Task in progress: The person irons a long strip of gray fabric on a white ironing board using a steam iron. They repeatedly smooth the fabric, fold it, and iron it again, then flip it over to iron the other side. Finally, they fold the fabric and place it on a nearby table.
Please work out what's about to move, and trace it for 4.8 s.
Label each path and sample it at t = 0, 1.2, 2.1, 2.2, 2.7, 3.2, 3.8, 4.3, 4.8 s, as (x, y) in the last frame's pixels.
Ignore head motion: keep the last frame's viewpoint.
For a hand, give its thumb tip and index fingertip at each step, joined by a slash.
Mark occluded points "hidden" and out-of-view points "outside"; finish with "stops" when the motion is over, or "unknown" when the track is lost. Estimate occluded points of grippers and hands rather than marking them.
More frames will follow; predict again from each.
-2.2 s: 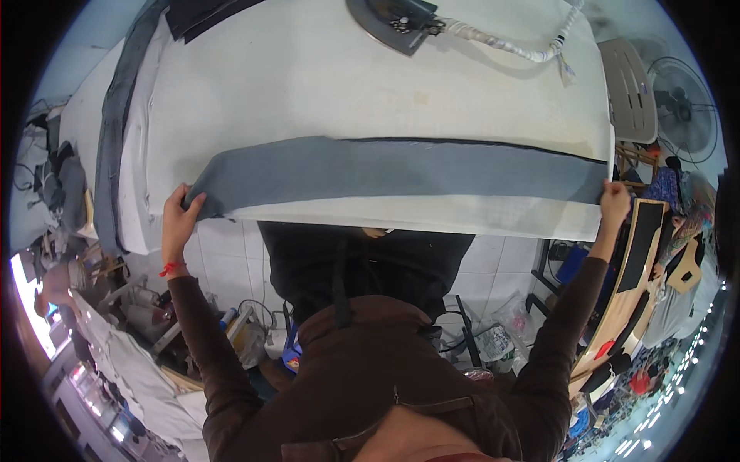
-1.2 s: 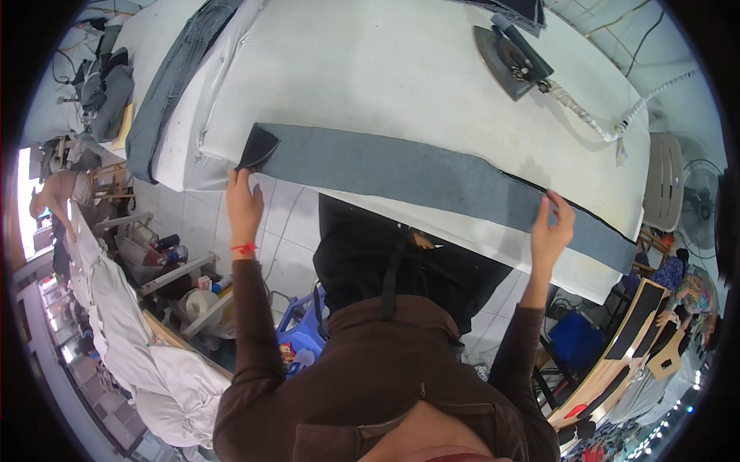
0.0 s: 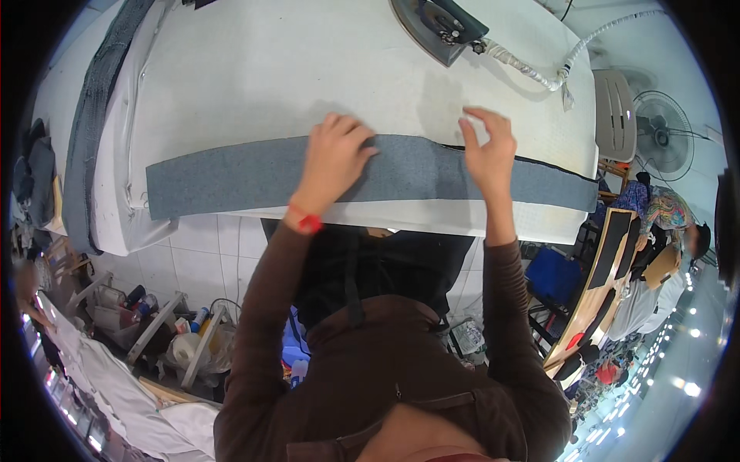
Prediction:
long gray fabric strip: (387, 167) (411, 171) (408, 174) (408, 174) (409, 172) (407, 173) (414, 170) stops
steam iron: (439, 25) (421, 64) (460, 142) (459, 142) (464, 131) (452, 141) (460, 86) stops
left hand: (365, 145)/(360, 134) (388, 158)/(399, 148) (381, 157)/(395, 149) (381, 157)/(396, 148) (379, 155)/(398, 147) (375, 154)/(394, 144) (397, 147)/(408, 141) (398, 154)/(413, 144) (421, 180)/(427, 146)
right hand: (464, 120)/(469, 109) (407, 45)/(432, 49) (454, 149)/(474, 136) (452, 150)/(472, 136) (466, 128)/(482, 122) (442, 143)/(465, 133) (455, 149)/(459, 144) (437, 155)/(434, 145) (428, 180)/(436, 151)

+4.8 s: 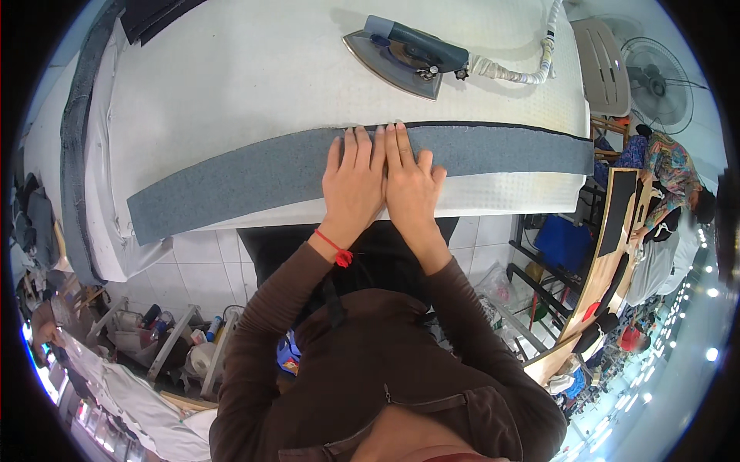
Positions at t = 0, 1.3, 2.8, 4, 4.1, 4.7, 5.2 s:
long gray fabric strip: (376, 159) (364, 158) (344, 162) (326, 167) (323, 167) (315, 169) (314, 170)
steam iron: (405, 58) (434, 116) (390, 125) (371, 125) (364, 128) (361, 129) (342, 130)
left hand: (381, 165)/(380, 129) (382, 163)/(376, 132) (304, 144)/(310, 129) (278, 157)/(287, 141) (278, 157)/(287, 141) (276, 159)/(283, 146) (271, 156)/(277, 145)
right hand: (392, 163)/(394, 131) (423, 120)/(447, 107) (376, 139)/(409, 117) (355, 142)/(390, 118) (352, 144)/(388, 120) (349, 144)/(382, 120) (332, 147)/(369, 123)

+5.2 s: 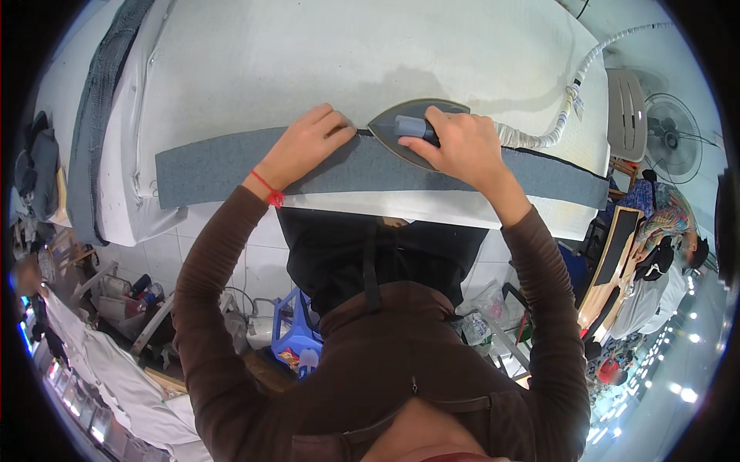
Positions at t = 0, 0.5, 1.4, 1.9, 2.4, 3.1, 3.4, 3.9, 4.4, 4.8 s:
long gray fabric strip: (384, 163) (371, 163) (366, 164) (358, 162) (391, 161) (392, 158) (401, 160) stops
steam iron: (420, 132) (417, 136) (407, 137) (423, 118) (486, 61) (486, 61) (483, 64) (442, 138) (387, 99) (435, 56)
left hand: (334, 140)/(346, 130) (317, 151)/(331, 136) (298, 147)/(309, 134) (298, 144)/(309, 132) (331, 135)/(335, 127) (350, 129)/(353, 123) (375, 147)/(389, 140) (247, 161)/(244, 150) (222, 146)/(215, 136) (303, 124)/(298, 116)
right hand: (406, 144)/(441, 130) (401, 150)/(435, 135) (390, 143)/(424, 129) (414, 114)/(445, 106) (445, 119)/(451, 113) (393, 118)/(397, 113) (481, 41)/(498, 31) (432, 141)/(451, 129) (348, 68)/(378, 64) (406, 24)/(427, 30)

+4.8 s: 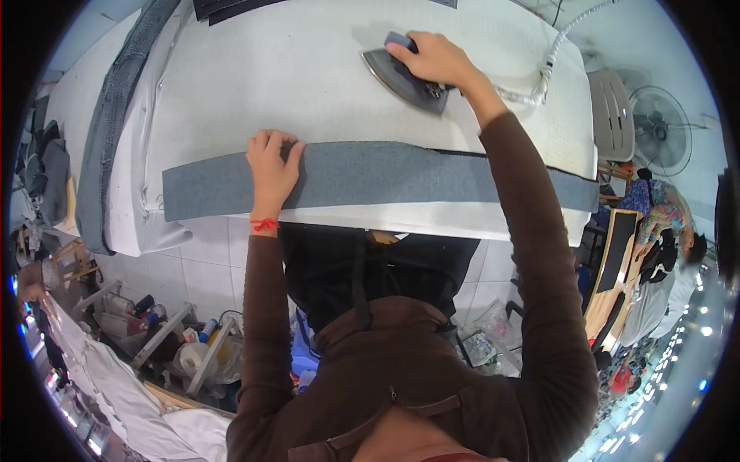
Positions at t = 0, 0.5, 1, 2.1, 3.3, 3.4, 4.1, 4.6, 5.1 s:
long gray fabric strip: (391, 172) (391, 172) (391, 172) (402, 170) (368, 173) (368, 173) (368, 173) (386, 175) (371, 175)
steam iron: (409, 75) (343, 135) (411, 28) (411, 28) (405, 21) (408, 43) (461, 120) (430, 145) (421, 147)
left hand: (298, 146)/(293, 139) (173, 215)/(161, 214) (275, 145)/(268, 136) (384, 179)/(394, 151) (409, 167)/(407, 143) (416, 167)/(409, 142) (410, 179)/(401, 149) (379, 175)/(380, 156) (356, 150)/(356, 143)
right hand: (385, 48)/(406, 53) (302, 130)/(331, 120) (461, 112)/(462, 110) (408, 180)/(407, 155) outside/(411, 8) (408, 13)/(425, 17) (455, 95)/(476, 106) (415, 146)/(441, 144) (413, 155)/(439, 148)

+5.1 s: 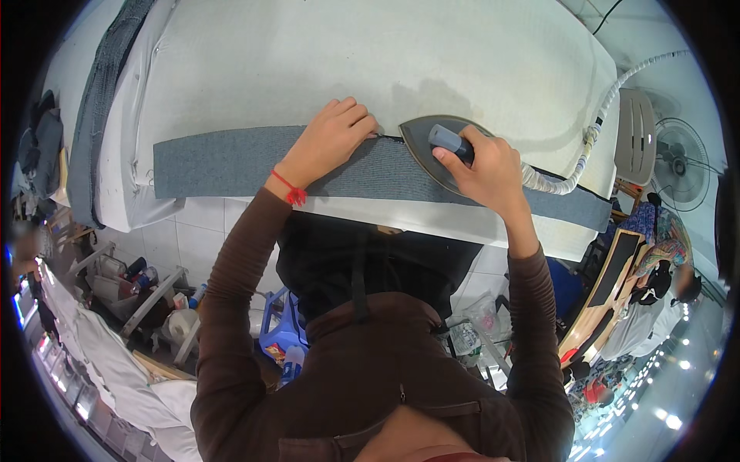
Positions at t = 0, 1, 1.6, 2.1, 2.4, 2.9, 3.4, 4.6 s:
long gray fabric strip: (384, 167) (380, 168) (374, 167) (364, 166) (364, 167) (360, 167) (352, 170) (335, 166)
steam iron: (447, 149) (433, 148) (423, 146) (412, 144) (412, 147) (405, 142) (383, 138) (367, 135)
left hand: (370, 136)/(371, 129) (360, 162)/(371, 136) (340, 148)/(354, 132) (334, 141)/(342, 127) (333, 133)/(338, 124) (321, 149)/(332, 138) (310, 150)/(326, 134) (285, 146)/(295, 128)
right hand: (434, 152)/(462, 147) (415, 144)/(447, 143) (403, 146)/(439, 142) (391, 142)/(428, 139) (392, 147)/(428, 141) (383, 139)/(421, 136) (363, 137)/(403, 134) (342, 128)/(383, 125)

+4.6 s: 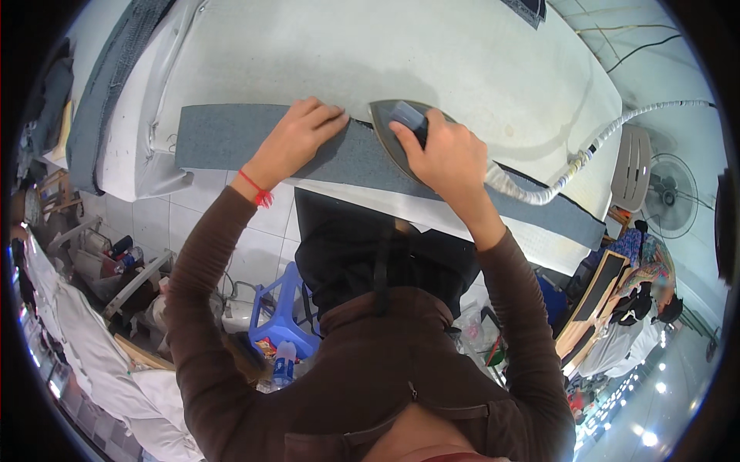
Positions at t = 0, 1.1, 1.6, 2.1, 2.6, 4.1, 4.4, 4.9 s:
long gray fabric strip: (379, 159) (369, 160) (363, 157) (360, 158) (352, 156) (430, 171) (464, 180) (505, 188)
steam iron: (412, 135) (407, 134) (407, 134) (385, 131) (394, 132) (396, 9) stops
left hand: (327, 133)/(342, 117) (320, 135)/(334, 120) (308, 129)/(322, 118) (301, 128)/(312, 115) (299, 123)/(304, 114) (315, 114)/(312, 112) (301, 113)/(296, 109) (287, 110)/(285, 103)
right hand: (395, 124)/(430, 129) (386, 128)/(423, 131) (383, 122)/(420, 127) (362, 121)/(401, 123) (368, 125)/(406, 125) (570, 260)/(564, 259) (580, 253)/(577, 253) (592, 232)/(593, 236)

